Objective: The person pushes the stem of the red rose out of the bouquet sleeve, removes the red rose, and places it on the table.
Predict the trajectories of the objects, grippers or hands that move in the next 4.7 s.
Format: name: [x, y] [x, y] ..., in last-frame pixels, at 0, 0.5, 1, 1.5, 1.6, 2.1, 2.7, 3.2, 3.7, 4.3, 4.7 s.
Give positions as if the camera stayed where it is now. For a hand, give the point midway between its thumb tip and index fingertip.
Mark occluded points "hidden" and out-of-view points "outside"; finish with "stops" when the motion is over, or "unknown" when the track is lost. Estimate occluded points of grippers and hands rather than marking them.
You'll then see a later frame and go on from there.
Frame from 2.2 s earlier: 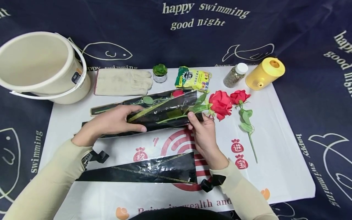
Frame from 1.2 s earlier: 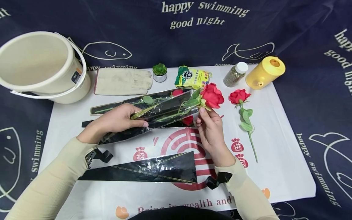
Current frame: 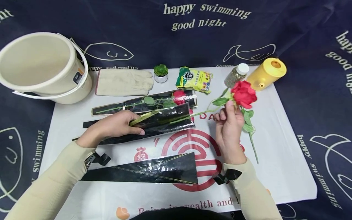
red rose: [220, 106] [237, 108] [237, 117] [259, 119] [264, 119] [264, 120] [258, 118] [258, 117] [255, 119] stops
black bouquet sleeve with gold stripe: [144, 125] [139, 128] [138, 132] [138, 133] [138, 134] [138, 140] [138, 145] [138, 142] [138, 145] [142, 148] [143, 148]
left hand: [142, 133] [140, 135] [140, 139] [140, 142] [140, 142] [141, 146] [143, 151] [149, 145] [157, 152] [164, 158] [164, 151]
right hand: [232, 102] [250, 97] [242, 108] [260, 112] [265, 112] [268, 111] [261, 108] [266, 108] [245, 109] [181, 157] [177, 145]

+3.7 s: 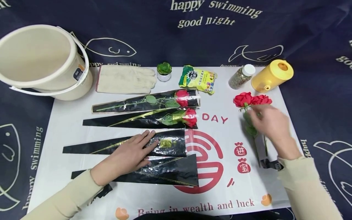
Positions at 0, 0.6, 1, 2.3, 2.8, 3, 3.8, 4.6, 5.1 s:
red rose: [172, 117] [172, 117] [172, 117] [165, 121] [171, 116] [173, 117] [175, 105] [178, 100] [186, 109]
black bouquet sleeve with gold stripe: [149, 119] [149, 119] [149, 119] [150, 123] [151, 118] [152, 119] [151, 110] [152, 107] [158, 113]
left hand: [158, 153] [165, 160] [166, 152] [150, 121] [150, 118] [150, 123] [143, 116] [142, 117] [150, 122]
right hand: [251, 111] [183, 159] [180, 147] [176, 121] [185, 114] [186, 114] [198, 109] [194, 106] [193, 107]

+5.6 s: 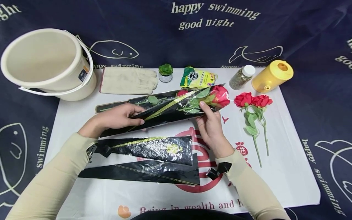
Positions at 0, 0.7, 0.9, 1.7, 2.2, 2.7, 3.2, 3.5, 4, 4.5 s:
red rose: [198, 101] [207, 98] [205, 98] [214, 96] [215, 98] [212, 99] [219, 95] [221, 95] [225, 92] [225, 92]
black bouquet sleeve with gold stripe: [168, 109] [175, 109] [174, 109] [178, 107] [178, 106] [177, 108] [179, 108] [180, 107] [182, 105] [183, 105]
right hand: [206, 98] [211, 98] [209, 99] [218, 94] [226, 91] [213, 98] [220, 94] [225, 92] [231, 89] [230, 91]

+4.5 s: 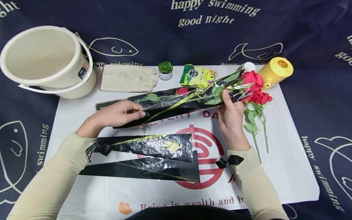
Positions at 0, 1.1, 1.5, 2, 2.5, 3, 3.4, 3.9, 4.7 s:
red rose: [225, 89] [225, 90] [205, 97] [198, 94] [199, 97] [203, 96] [206, 95] [205, 93] [241, 92]
black bouquet sleeve with gold stripe: [183, 103] [181, 102] [167, 109] [161, 109] [161, 110] [163, 110] [165, 110] [163, 110] [151, 120]
left hand: [145, 118] [147, 113] [164, 113] [156, 120] [154, 121] [159, 118] [159, 116] [157, 117] [142, 127]
right hand: [230, 88] [218, 90] [198, 98] [205, 98] [217, 91] [218, 88] [220, 87] [218, 87] [258, 82]

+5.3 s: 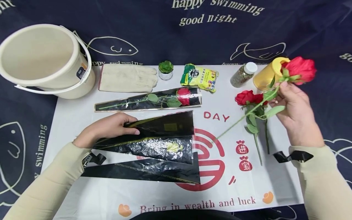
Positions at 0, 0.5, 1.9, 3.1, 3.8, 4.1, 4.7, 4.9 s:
red rose: [266, 100] [246, 122] [227, 115] stops
red rose: [166, 98] [166, 98] [166, 98] [166, 98] [166, 98] [166, 98] [158, 99] [159, 100]
left hand: [140, 133] [139, 136] [147, 139] [127, 122] [131, 107] [147, 101] [150, 102] [148, 98]
right hand: [283, 85] [247, 109] [195, 114] [194, 114] [192, 105] [176, 100] [172, 100] [175, 98]

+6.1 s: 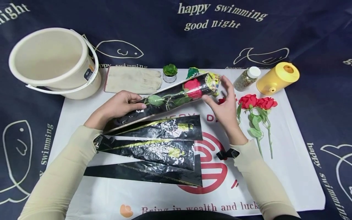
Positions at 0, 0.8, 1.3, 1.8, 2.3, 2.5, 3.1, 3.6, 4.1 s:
red rose: [172, 97] [181, 98] [190, 94] [189, 97] [200, 93] [204, 92] [203, 93] [203, 94] [214, 88]
black bouquet sleeve with pale border: [162, 103] [167, 105] [173, 104] [169, 108] [175, 104] [177, 103] [174, 106] [173, 106] [178, 101]
left hand: [147, 107] [156, 109] [154, 111] [156, 112] [155, 111] [156, 111] [156, 108] [156, 109] [152, 108]
right hand: [211, 88] [191, 93] [197, 90] [186, 95] [203, 90] [206, 88] [205, 89] [202, 91] [217, 83]

